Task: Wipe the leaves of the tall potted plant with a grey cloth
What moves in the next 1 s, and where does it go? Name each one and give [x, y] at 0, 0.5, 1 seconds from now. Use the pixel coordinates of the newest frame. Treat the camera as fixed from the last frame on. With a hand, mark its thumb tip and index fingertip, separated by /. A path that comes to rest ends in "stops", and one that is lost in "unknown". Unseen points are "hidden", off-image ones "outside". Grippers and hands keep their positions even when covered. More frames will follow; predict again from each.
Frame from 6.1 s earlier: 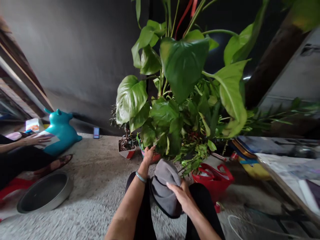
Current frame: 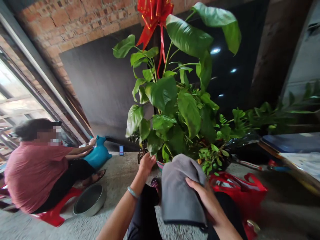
grey cloth: [182, 190] [218, 168] [258, 144]
left hand: [151, 153]/[150, 154] [209, 151]/[208, 144] [200, 151]/[202, 145]

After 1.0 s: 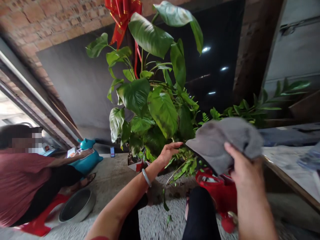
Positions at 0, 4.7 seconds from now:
left hand: [179, 151]/[181, 144] [166, 187]/[169, 186]

